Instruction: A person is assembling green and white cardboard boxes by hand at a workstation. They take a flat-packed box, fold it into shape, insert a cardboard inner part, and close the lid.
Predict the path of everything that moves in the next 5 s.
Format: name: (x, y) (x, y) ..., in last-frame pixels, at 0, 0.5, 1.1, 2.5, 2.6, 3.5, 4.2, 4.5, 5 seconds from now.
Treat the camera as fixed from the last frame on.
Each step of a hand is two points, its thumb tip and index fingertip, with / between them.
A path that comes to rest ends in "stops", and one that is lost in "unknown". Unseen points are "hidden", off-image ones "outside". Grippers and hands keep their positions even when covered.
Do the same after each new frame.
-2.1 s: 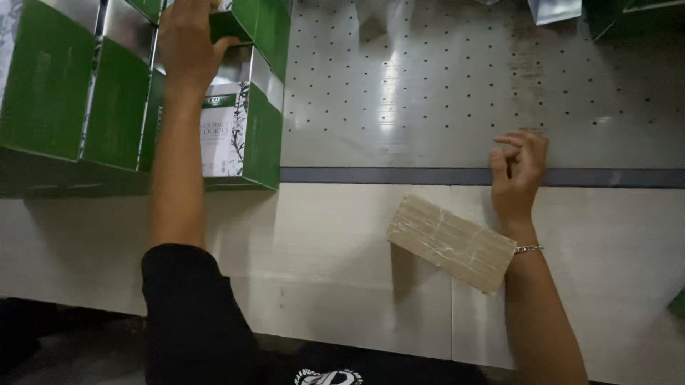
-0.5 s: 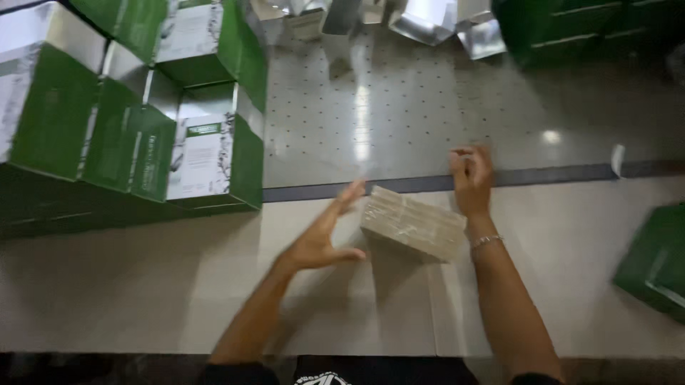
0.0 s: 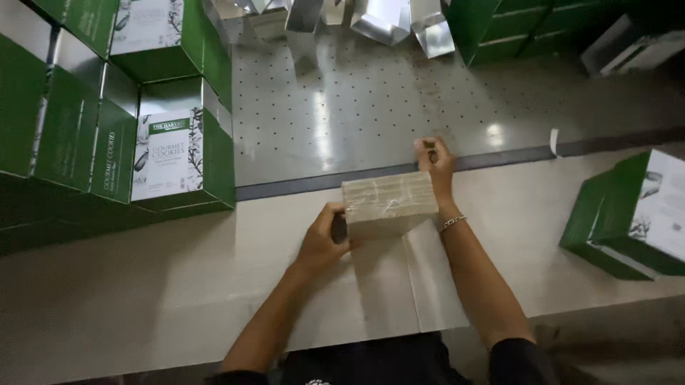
taped brown cardboard block: (390, 205) (395, 203) (393, 200) (341, 192) (341, 192) (341, 192) (341, 192) (341, 192) (344, 197)
silver cardboard sleeve: (433, 30) (433, 30) (445, 58) (439, 247) (429, 254) (430, 260) (426, 257) (428, 259) (479, 210)
silver cardboard sleeve: (380, 19) (380, 19) (399, 68) (411, 158) stops
left hand: (366, 250)/(355, 218) (360, 249)/(353, 217) (359, 241)/(352, 216) (412, 291)/(393, 226) (403, 295)/(391, 227) (388, 253)/(391, 240) (387, 249)/(390, 225) (392, 250)/(392, 227) (351, 244)/(307, 193)
right hand: (419, 148)/(416, 152) (383, 71)/(393, 53) (399, 108)/(424, 85) (451, 274)/(473, 243) (455, 290)/(481, 250) (477, 251)/(443, 258) (469, 256)/(453, 245) (471, 257)/(462, 238) (482, 245)/(515, 218)

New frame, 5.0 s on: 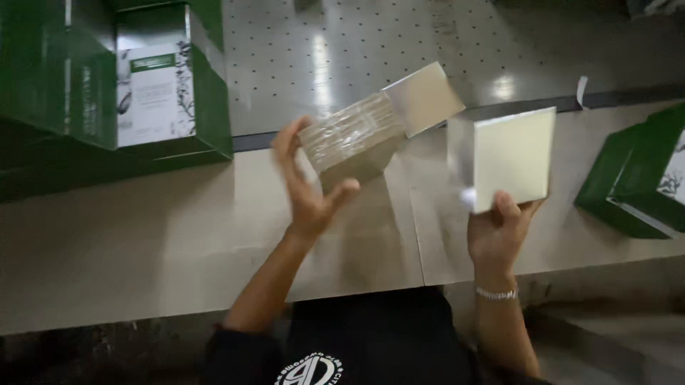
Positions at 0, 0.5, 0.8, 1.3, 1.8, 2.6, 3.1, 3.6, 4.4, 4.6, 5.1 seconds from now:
taped brown cardboard block: (352, 142) (346, 161) (346, 161) (373, 135) (372, 137) (325, 150) (346, 141) stops
silver cardboard sleeve: (503, 158) (379, 99) (349, 109) (334, 169) (356, 174) (364, 190) (365, 183) (366, 177) stops
green and white cookie box: (648, 163) (648, 163) (648, 163) (648, 163) (648, 163) outside (544, 198) (583, 200) (524, 179) (517, 170) (505, 166)
left hand: (359, 194)/(311, 137) (277, 202)/(285, 101) (307, 194)/(295, 100) (343, 195)/(330, 149) (344, 198)/(324, 156) (342, 217)/(321, 184) (452, 256)/(435, 169) (507, 224)/(524, 204) (499, 214)/(513, 195) (493, 192)/(506, 184) (488, 187)/(507, 177)
right hand: (499, 197)/(539, 168) (404, 156)/(455, 50) (391, 154)/(423, 66) (417, 147)/(408, 112) (382, 188)/(391, 166) (665, 217)/outside (515, 257)/(536, 264) (484, 259)/(505, 252) (469, 231)/(481, 226) (464, 224)/(474, 228) (467, 219)/(477, 226)

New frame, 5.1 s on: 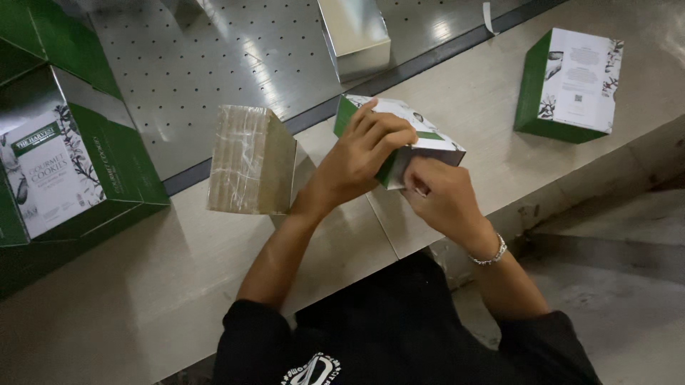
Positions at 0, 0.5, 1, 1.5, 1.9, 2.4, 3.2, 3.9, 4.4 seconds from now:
green and white cookie box: (401, 137) (402, 140) (404, 159) (402, 169) (406, 168) (403, 159) (386, 165) (407, 162) (419, 166)
left hand: (411, 156)/(422, 140) (422, 171)/(425, 135) (431, 194)/(438, 140) (430, 212)/(438, 138) (427, 203)/(434, 142) (425, 197)/(429, 138) (414, 237)/(427, 131) (425, 226)/(418, 131) (408, 220)/(400, 117)
right hand: (409, 190)/(419, 194) (409, 197)/(412, 181) (418, 211)/(429, 202) (419, 228)/(422, 200) (411, 218)/(418, 203) (404, 209)/(414, 204) (416, 215)/(419, 209) (448, 205)/(448, 197) (501, 202)/(504, 206)

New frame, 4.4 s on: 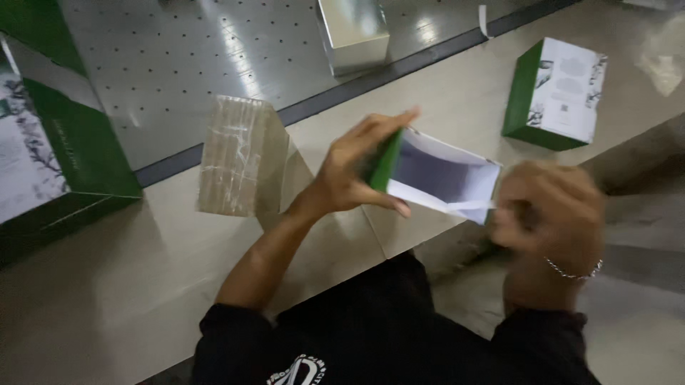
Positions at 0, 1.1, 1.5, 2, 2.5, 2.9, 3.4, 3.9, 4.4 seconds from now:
green and white cookie box: (437, 174) (494, 121) (463, 106) (441, 102) (423, 103) (429, 100) (430, 96) (418, 101) (420, 76)
left hand: (411, 225)/(409, 119) (424, 149)/(409, 105) (459, 109)/(416, 63) (426, 95)/(389, 73) (415, 98)/(372, 78) (421, 101)/(376, 73) (421, 98)/(377, 64) (413, 97)/(369, 73) (375, 78)/(363, 66)
right hand: (501, 209)/(503, 214) (470, 160)/(484, 169) (427, 151)/(428, 162) (429, 156)/(434, 155) (407, 162)/(414, 155) (413, 162)/(423, 165) (407, 164)/(416, 159) (427, 165)/(425, 167) (475, 157)/(479, 151)

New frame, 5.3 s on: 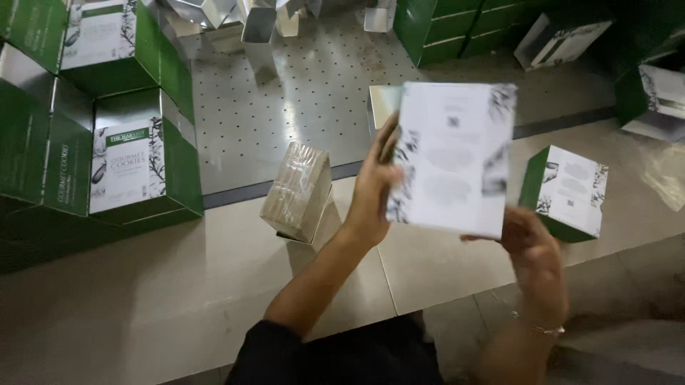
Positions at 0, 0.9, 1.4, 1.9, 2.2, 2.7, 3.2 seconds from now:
taped brown cardboard block: (296, 191) (296, 191) (302, 191) (304, 207) hidden hidden hidden
green and white cookie box: (452, 158) (445, 126) (354, 94) (328, 111) (341, 132) (339, 181) (346, 179)
left hand: (404, 179)/(401, 124) (342, 243)/(269, 216) (296, 205)/(287, 167) (256, 190)/(255, 134) (270, 204)/(269, 147) (324, 231)/(295, 183) (319, 230)/(297, 195)
right hand: (507, 255)/(501, 219) (456, 162)/(427, 149) (365, 138)/(394, 97) (353, 161)/(380, 124) (351, 186)/(358, 175) (361, 228)/(359, 189) (356, 221)/(357, 198)

